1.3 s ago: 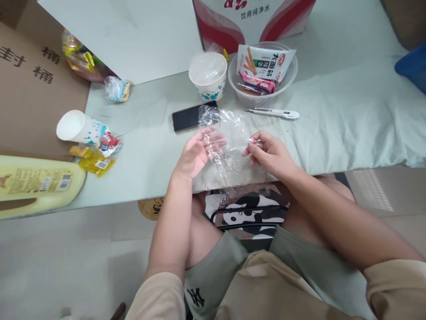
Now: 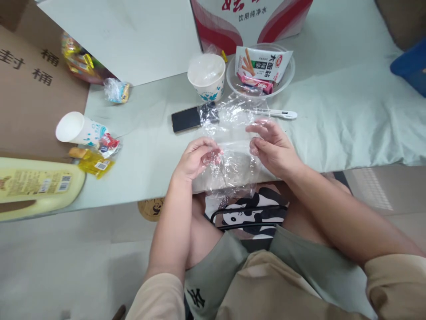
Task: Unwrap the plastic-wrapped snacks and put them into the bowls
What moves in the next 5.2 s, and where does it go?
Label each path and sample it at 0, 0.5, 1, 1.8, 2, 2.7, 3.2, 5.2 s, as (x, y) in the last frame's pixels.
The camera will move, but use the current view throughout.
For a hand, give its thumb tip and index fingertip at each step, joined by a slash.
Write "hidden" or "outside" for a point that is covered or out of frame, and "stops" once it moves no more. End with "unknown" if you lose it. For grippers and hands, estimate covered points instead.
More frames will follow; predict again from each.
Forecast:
clear plastic wrap sheet: (234, 145) (229, 157) (225, 154) (228, 149) (229, 145) (236, 148) (236, 139) hidden
left hand: (215, 148)/(213, 148) (215, 136)/(211, 145) (217, 145)/(210, 136) (215, 145)/(195, 116) (212, 143)/(194, 117) (217, 144)/(215, 142) (218, 144)/(210, 129) unknown
right hand: (250, 139)/(251, 132) (256, 141)/(253, 148) (248, 158)/(241, 157) (245, 143)/(247, 142) (245, 142)/(248, 130) (258, 134)/(256, 133) (253, 141)/(257, 135) (237, 143)/(232, 147)

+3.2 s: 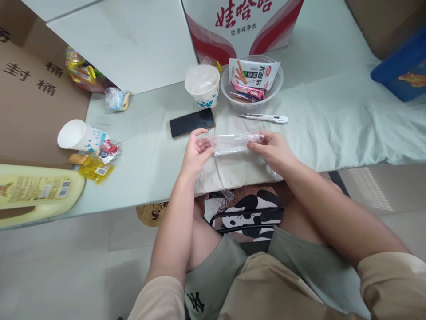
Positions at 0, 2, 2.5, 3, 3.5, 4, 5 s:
clear plastic wrap sheet: (114, 99) (114, 99) (114, 99) (113, 95) (111, 95) (240, 146) (217, 132)
blue and yellow snack packets: (118, 100) (118, 100) (118, 100) (117, 98) (111, 95) (239, 142) (214, 135)
white utility knife: (266, 118) (266, 118) (266, 118) (266, 118) (266, 118) (259, 116) (245, 132)
right hand: (247, 145)/(250, 139) (232, 147)/(227, 150) (226, 155)/(222, 159) (223, 159)/(219, 161) (224, 160)/(219, 162) (267, 130)/(264, 117) (249, 135)/(248, 140)

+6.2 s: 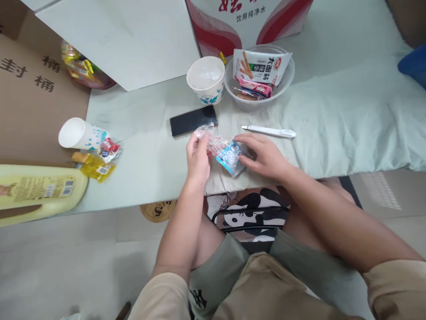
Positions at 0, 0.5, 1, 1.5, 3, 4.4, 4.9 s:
clear plastic wrap sheet: (218, 148) (220, 149) (227, 147) (229, 162) (228, 161) (242, 169) (245, 167)
blue and yellow snack packets: (230, 156) (229, 151) (230, 147) (236, 147) (246, 152) (267, 137) (243, 80)
left hand: (209, 131)/(211, 135) (199, 136)/(191, 140) (205, 148)/(204, 142) (201, 176)/(202, 180) (191, 137)/(181, 129) (242, 154)/(234, 151) (234, 153)/(233, 151)
right hand: (240, 155)/(231, 142) (253, 147)/(250, 148) (256, 143)/(252, 139) (261, 171)/(255, 171) (261, 148)/(255, 125) (264, 144)/(262, 136) (242, 84)/(242, 65)

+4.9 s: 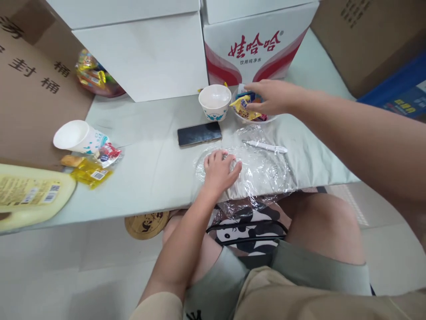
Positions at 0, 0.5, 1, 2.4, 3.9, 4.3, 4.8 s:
clear plastic wrap sheet: (248, 176) (248, 176) (246, 174) (232, 175) (236, 172) (235, 169) (229, 168)
blue and yellow snack packets: (246, 105) (249, 108) (256, 110) stops
left hand: (238, 163)/(236, 162) (239, 164)/(236, 162) (232, 172)/(236, 165) (197, 147)/(194, 141) (219, 196)/(224, 184) (208, 185)/(211, 177) (198, 169)/(198, 166)
right hand: (247, 108)/(247, 94) (250, 111)/(247, 102) (254, 115)/(244, 97) (252, 177)/(242, 166) (256, 176)/(246, 162) (267, 182)/(254, 162) (263, 182)/(258, 185)

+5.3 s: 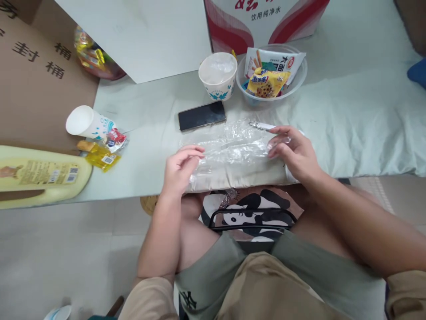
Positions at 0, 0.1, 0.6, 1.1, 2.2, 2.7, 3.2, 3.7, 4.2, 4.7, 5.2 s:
clear plastic wrap sheet: (234, 149) (229, 148) (231, 145) (225, 147) (237, 164) (239, 186) (238, 147) (241, 147) (252, 151) (244, 157) (249, 140)
left hand: (200, 156)/(205, 158) (189, 151)/(193, 154) (190, 146)/(189, 151) (180, 143)/(182, 148) (200, 141)/(198, 128) (226, 147)/(217, 128) (218, 128)/(217, 126) (235, 138)/(231, 135) (234, 144)/(232, 148) (236, 147)/(230, 127) (242, 143)/(238, 141)
right hand: (269, 145)/(265, 136) (263, 153)/(261, 142) (276, 132)/(273, 140) (263, 138)/(262, 132) (268, 177)/(262, 148) (241, 167)/(243, 168) (250, 141)/(253, 144) (257, 140)/(251, 130) (273, 138)/(268, 135) (257, 140)/(259, 139) (256, 138)/(262, 140)

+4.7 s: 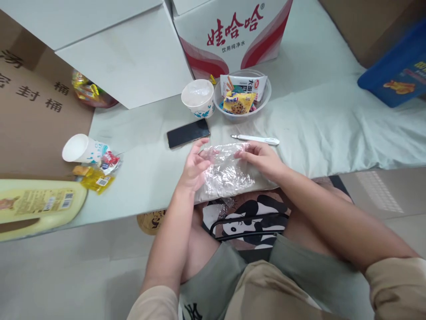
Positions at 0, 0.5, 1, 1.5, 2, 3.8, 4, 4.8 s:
clear plastic wrap sheet: (225, 169) (229, 153) (230, 160) (231, 152) (228, 151) hidden hidden hidden
wide white paper bowl with teal pattern: (198, 99) (198, 99) (198, 99) (198, 99) (198, 99) (201, 96) (202, 92) (330, 64)
left hand: (215, 162)/(211, 144) (223, 156)/(222, 154) (218, 160)/(216, 152) (220, 161)/(211, 142) (230, 163)/(223, 145) (203, 98)/(200, 96) (196, 101)/(187, 99) (313, 77)/(323, 74)
right hand: (235, 153)/(238, 151) (234, 151)/(241, 151) (245, 148)/(243, 151) (239, 153)/(243, 136) (233, 161)/(237, 164) (224, 152)/(224, 156) (226, 152)/(226, 157) (295, 115)/(289, 123)

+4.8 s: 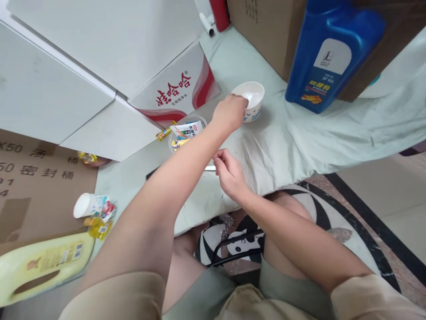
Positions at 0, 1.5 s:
left hand: (241, 111)/(247, 109) (136, 206)/(131, 216)
right hand: (213, 160)/(214, 164) (144, 154)/(139, 146)

